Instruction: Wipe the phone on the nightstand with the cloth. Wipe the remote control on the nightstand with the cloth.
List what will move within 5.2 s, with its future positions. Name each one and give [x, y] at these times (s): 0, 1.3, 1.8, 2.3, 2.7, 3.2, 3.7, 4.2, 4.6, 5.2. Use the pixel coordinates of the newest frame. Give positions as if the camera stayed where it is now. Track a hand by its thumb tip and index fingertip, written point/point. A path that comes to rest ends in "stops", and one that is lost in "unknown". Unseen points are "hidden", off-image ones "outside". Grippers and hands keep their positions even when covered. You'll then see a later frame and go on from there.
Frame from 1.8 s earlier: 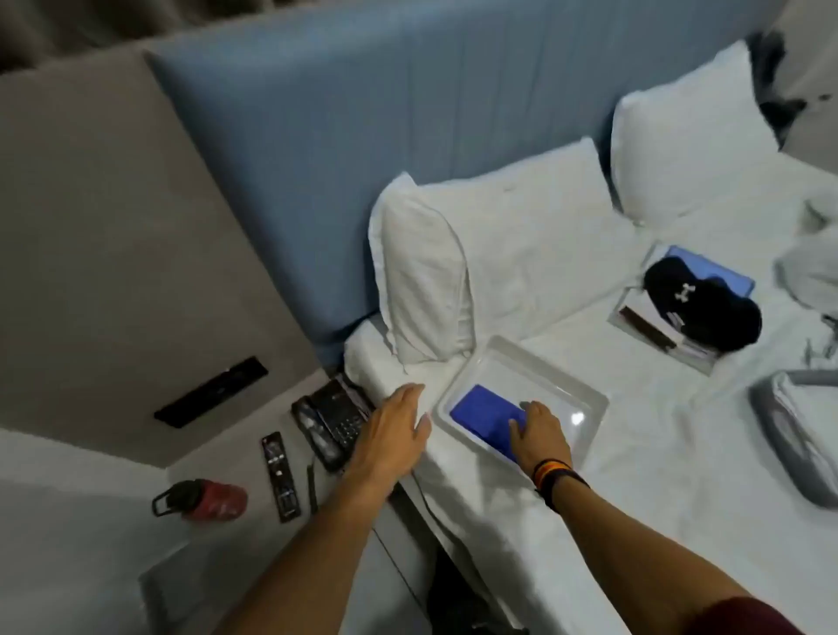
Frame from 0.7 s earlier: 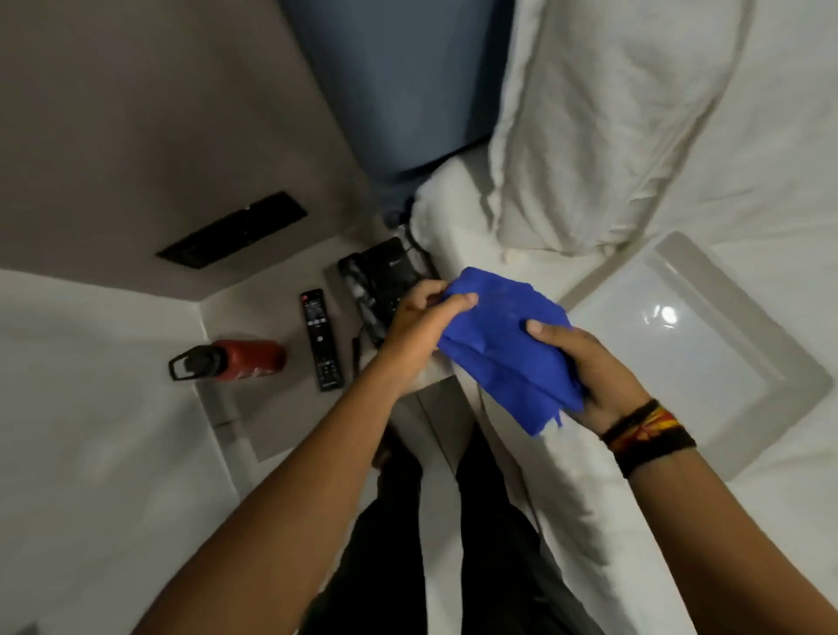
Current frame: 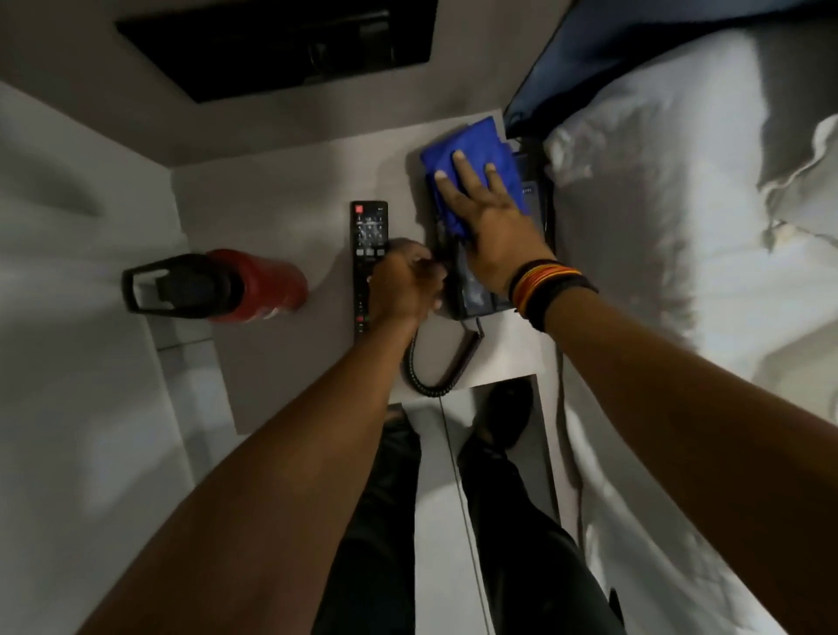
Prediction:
blue cloth: [474, 173] [534, 285] [468, 148] [504, 325] [466, 318] [407, 203] [421, 264] [462, 329] [479, 381] [433, 206]
black remote control: [368, 267] [368, 267] [368, 267] [368, 267] [368, 267] [368, 267] [368, 267] [368, 267] [366, 278] [405, 316]
left hand: [436, 269]/[438, 265] [470, 290]/[465, 221] [444, 276]/[445, 285] [434, 271]/[431, 280] [440, 269]/[445, 257] [400, 231]/[387, 187] [424, 309]/[438, 280] [444, 316]/[445, 266] [379, 312]/[347, 296] [418, 344]/[413, 341]
right hand: [481, 239]/[441, 175] [541, 348]/[504, 304] [487, 201]/[448, 159] [515, 369]/[478, 330] [479, 275]/[442, 258] [473, 262]/[468, 185] [466, 269]/[466, 185] [450, 284]/[451, 299] [483, 334]/[477, 334] [451, 254]/[432, 190]

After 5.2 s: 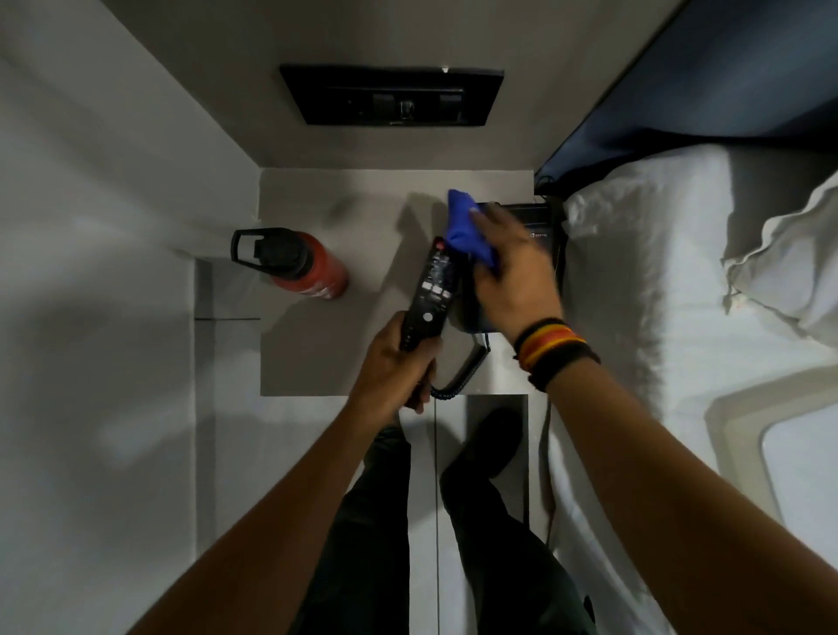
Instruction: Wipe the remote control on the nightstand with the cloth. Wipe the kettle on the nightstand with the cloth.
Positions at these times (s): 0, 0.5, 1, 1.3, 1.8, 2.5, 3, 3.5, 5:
blue cloth: [469, 229] [461, 309] [440, 273] [450, 282] [433, 253] [486, 395] [448, 389] [293, 190] [416, 386]
black remote control: [428, 314] [410, 336] [416, 347] [427, 348] [415, 310] [404, 266] [397, 262] stops
red bottle with black lid: [300, 262] [300, 262] [300, 262] [300, 262] [300, 262] [300, 262] [297, 263] [298, 239] [289, 255]
left hand: [436, 336]/[431, 334] [373, 322]/[423, 357] [381, 339]/[421, 372] [384, 344]/[431, 374] [377, 290]/[433, 320] [398, 285]/[388, 280] [326, 304]/[267, 229] [273, 141]/[290, 162] [355, 294]/[395, 307]
right hand: [476, 268]/[470, 217] [477, 293]/[449, 260] [449, 330]/[423, 272] [473, 331]/[448, 282] [442, 305]/[421, 243] [504, 396]/[472, 353] [461, 375]/[440, 329] [330, 251]/[299, 167] [453, 380]/[412, 321]

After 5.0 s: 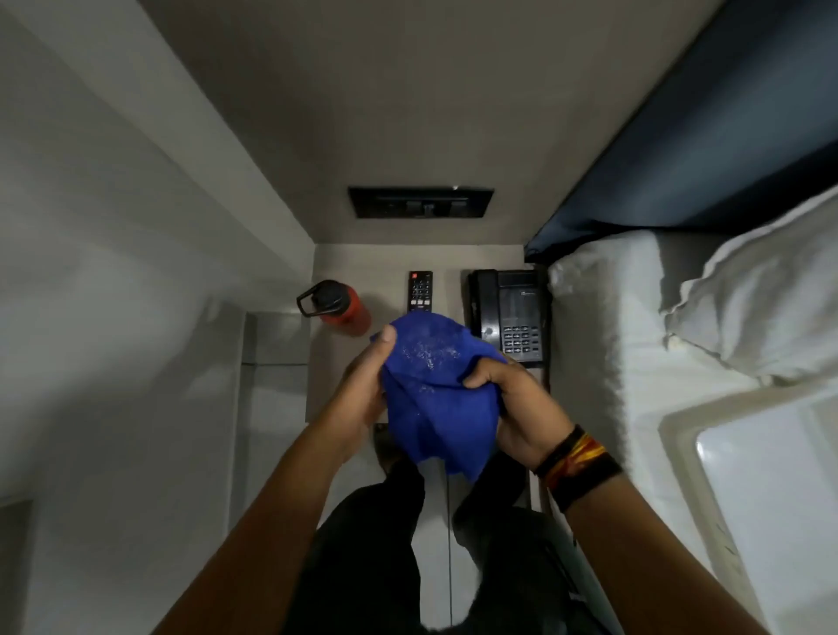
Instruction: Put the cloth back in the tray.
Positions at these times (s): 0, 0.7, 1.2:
blue cloth: [440, 390] outside [813, 528]
left hand: [403, 330]/[424, 342] outside [786, 479]/[769, 434]
right hand: [464, 384]/[437, 348] outside outside

